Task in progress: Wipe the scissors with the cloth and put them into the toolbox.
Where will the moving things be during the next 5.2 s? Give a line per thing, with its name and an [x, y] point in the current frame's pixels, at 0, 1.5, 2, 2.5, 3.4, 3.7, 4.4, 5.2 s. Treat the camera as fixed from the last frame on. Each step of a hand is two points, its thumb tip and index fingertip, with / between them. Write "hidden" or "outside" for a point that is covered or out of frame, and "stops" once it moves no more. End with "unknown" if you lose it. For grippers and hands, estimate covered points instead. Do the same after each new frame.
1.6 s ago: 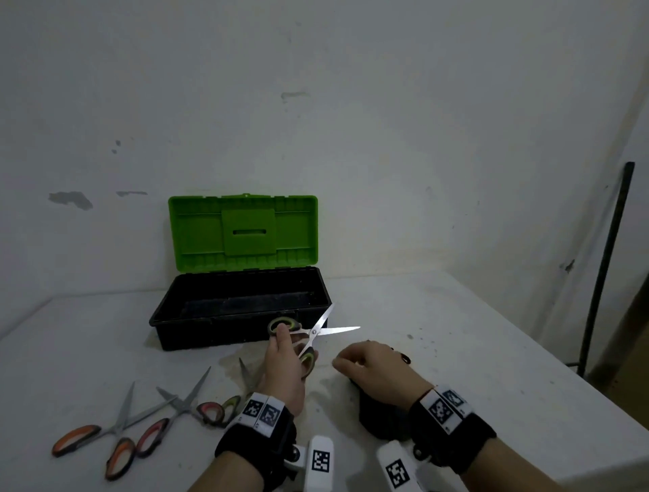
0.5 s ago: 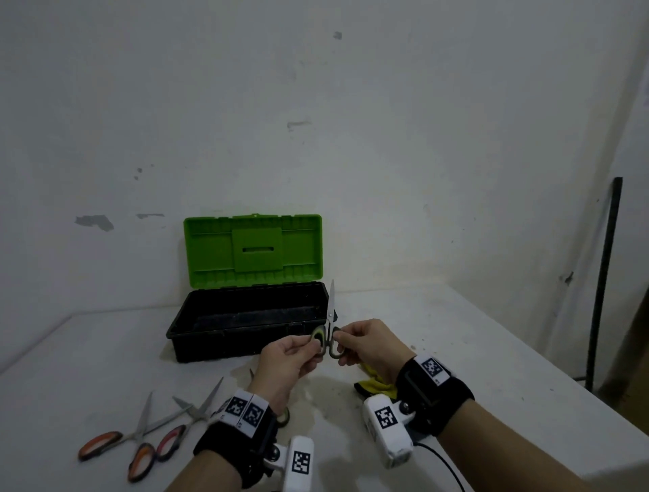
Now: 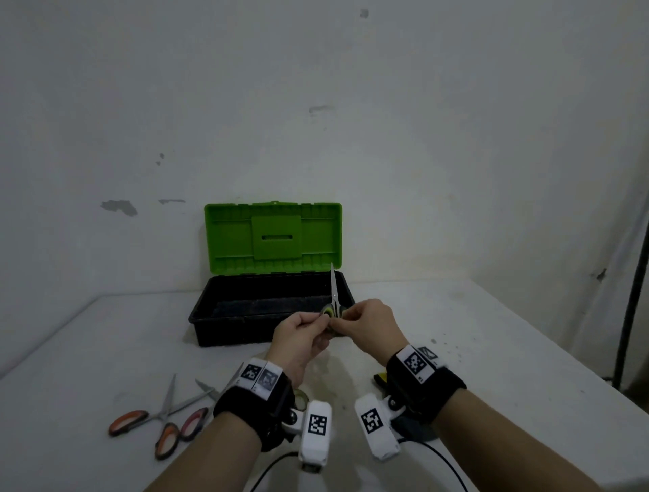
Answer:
green-handled scissors: [300, 396] [300, 396] [300, 396] [283, 388] [306, 335] [324, 341] [343, 341] [353, 354]
yellow and black cloth: [401, 406] [401, 406] [401, 406] [404, 398] [388, 361] [379, 361] [375, 384] [397, 407]
left hand: [327, 319]/[326, 318] [195, 309]/[198, 306] [271, 328]/[269, 334] [273, 400]/[268, 395] [299, 338]/[300, 349] [317, 346]/[322, 357] [351, 348]/[349, 367] [354, 354]/[351, 368]
right hand: [329, 319]/[346, 333] [316, 306]/[323, 307] [352, 317]/[353, 322] [399, 361]/[405, 362] [392, 312]/[391, 316] [377, 320]/[370, 324] [351, 337]/[351, 331] [356, 358]/[350, 349]

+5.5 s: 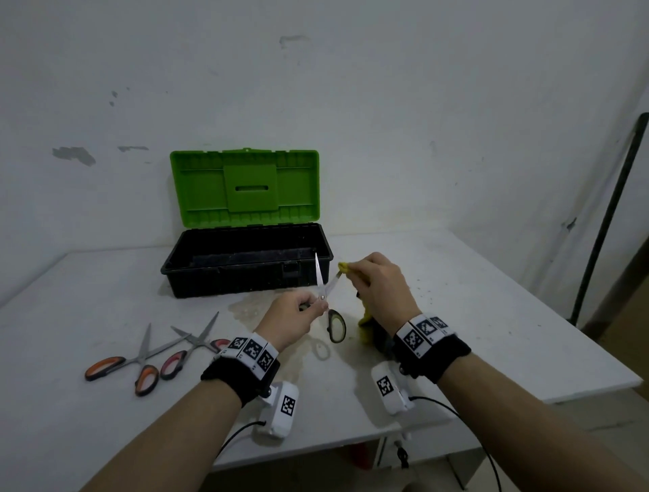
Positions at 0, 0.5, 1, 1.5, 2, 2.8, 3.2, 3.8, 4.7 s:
green-handled scissors: [323, 297] [323, 298] [324, 296] [330, 302] [328, 305] [323, 304] [326, 301] [308, 296] [309, 294]
yellow and black cloth: [370, 328] [367, 333] [363, 337] [371, 330] [374, 333] [378, 324] [376, 318] [364, 320] [352, 329]
left hand: [326, 299]/[318, 314] [325, 299]/[319, 314] [326, 299]/[321, 315] [331, 304]/[327, 318] [330, 306]/[325, 320] [325, 307]/[319, 321] [320, 306]/[321, 309] [302, 281]/[303, 285] [309, 287]/[315, 295]
right hand: [347, 272]/[344, 270] [338, 279]/[334, 277] [335, 291]/[334, 289] [344, 277]/[350, 286] [345, 287]/[347, 277] [369, 270]/[368, 274] [354, 277]/[359, 273] [344, 285]/[348, 275] [327, 284]/[325, 287]

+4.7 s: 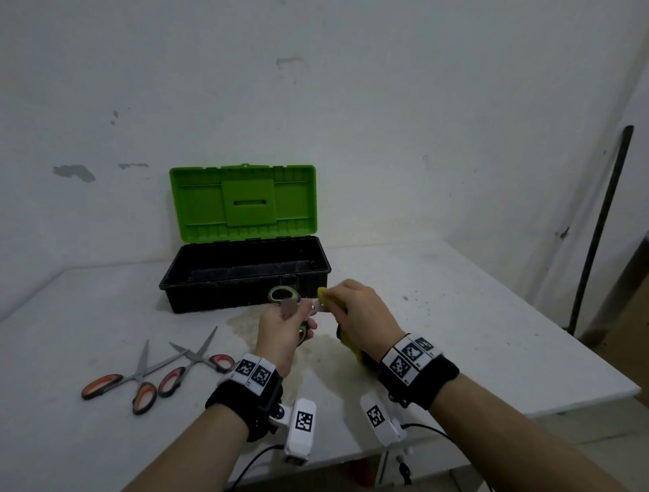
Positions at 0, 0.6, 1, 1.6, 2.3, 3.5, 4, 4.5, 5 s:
yellow and black cloth: [351, 342] [364, 337] [365, 337] [362, 344] [359, 343] [356, 368] [359, 361] [359, 361] [364, 363]
left hand: [308, 300]/[313, 308] [306, 300]/[312, 308] [307, 301]/[314, 310] [307, 299]/[314, 310] [310, 301]/[316, 308] [296, 295]/[319, 307] stops
right hand: [325, 297]/[323, 300] [344, 277]/[348, 288] [346, 280]/[344, 286] [339, 281]/[336, 286] [336, 285]/[332, 292] [315, 318]/[305, 316] [330, 309]/[326, 313] [323, 313]/[317, 316] [330, 320]/[323, 323]

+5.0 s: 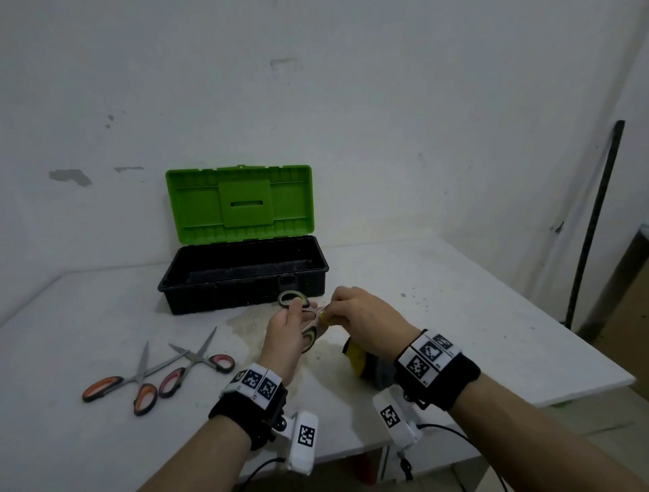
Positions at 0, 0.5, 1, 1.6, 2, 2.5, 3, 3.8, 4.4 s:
green-handled scissors: [311, 313] [312, 314] [314, 311] [314, 311] [314, 319] [320, 319] stops
yellow and black cloth: [363, 359] [360, 359] [370, 332] [375, 340] [369, 343] [360, 361] [358, 361] [362, 356] [371, 343]
left hand: [296, 298]/[318, 307] [298, 298]/[319, 308] [291, 294]/[313, 308] [312, 308]/[308, 306] [314, 318]/[316, 319] [321, 316]/[322, 319] [323, 318]/[324, 322] stops
right hand: [328, 317]/[321, 321] [331, 308]/[326, 312] [358, 285]/[360, 277] [370, 284]/[363, 291] [351, 317]/[355, 297] [329, 313]/[330, 307] [327, 320]/[331, 310] [339, 305]/[334, 309] [357, 282]/[353, 282]

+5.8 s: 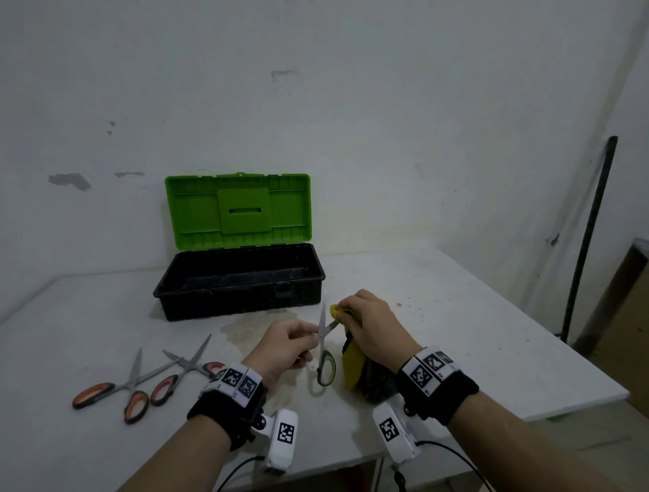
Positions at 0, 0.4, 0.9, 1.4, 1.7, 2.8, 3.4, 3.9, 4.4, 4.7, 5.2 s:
green-handled scissors: [322, 335] [324, 331] [306, 321] [306, 319] [306, 318] [309, 323] [309, 325] [311, 324] [309, 321] [307, 323] [300, 325]
yellow and black cloth: [360, 363] [358, 365] [354, 365] [351, 368] [346, 370] [356, 358] [360, 351] [359, 353] [348, 367] [351, 366] [347, 376]
left hand: [316, 340]/[318, 331] [319, 329]/[306, 311] [300, 305]/[306, 314] [306, 310]/[312, 318] [306, 309]/[312, 315] [309, 315]/[313, 321] [307, 315]/[312, 323] [309, 315]/[314, 323] [311, 312]/[319, 320] [292, 307]/[311, 318] [288, 307]/[312, 319]
right hand: [339, 309]/[337, 310] [342, 310]/[340, 311] [334, 307]/[332, 303] [322, 315]/[319, 311] [320, 316]/[315, 315] [337, 301]/[332, 305] [354, 290]/[350, 295] [346, 294]/[342, 299] [326, 312]/[324, 318] [330, 307]/[326, 312] [308, 327]/[301, 325]

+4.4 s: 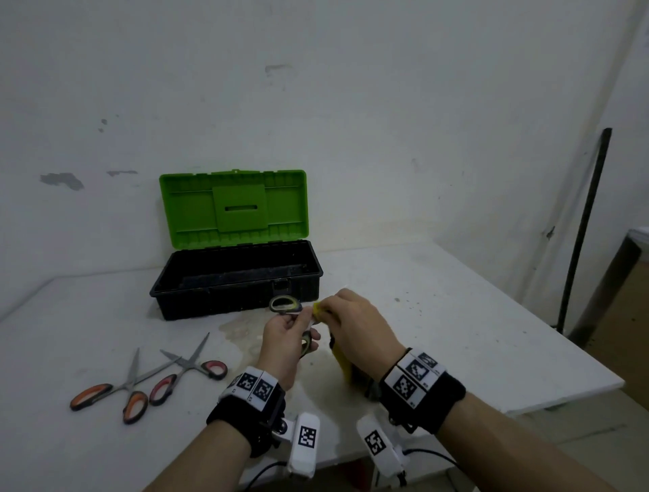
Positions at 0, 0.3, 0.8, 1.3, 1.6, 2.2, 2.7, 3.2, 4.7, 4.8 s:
green-handled scissors: [307, 318] [305, 320] [299, 322] [302, 320] [304, 316] [307, 318] [308, 321] [311, 322] [293, 304] [292, 305]
yellow and black cloth: [347, 363] [350, 361] [346, 372] [346, 370] [346, 368] [352, 373] [351, 370] [359, 364] [368, 359] [367, 359]
left hand: [309, 309]/[317, 317] [290, 304]/[309, 314] [286, 304]/[310, 315] [289, 303]/[313, 315] [290, 299]/[314, 312] [297, 303]/[320, 316] [292, 304]/[314, 312] [290, 305]/[311, 316] [269, 291]/[290, 300] [278, 295]/[292, 302]
right hand: [324, 309]/[323, 314] [328, 303]/[324, 308] [307, 323]/[300, 322] [315, 320]/[310, 321] [318, 314]/[312, 316] [321, 338]/[306, 332] [324, 323]/[316, 321] [337, 309]/[331, 309] [370, 305]/[366, 314] [367, 303]/[366, 312]

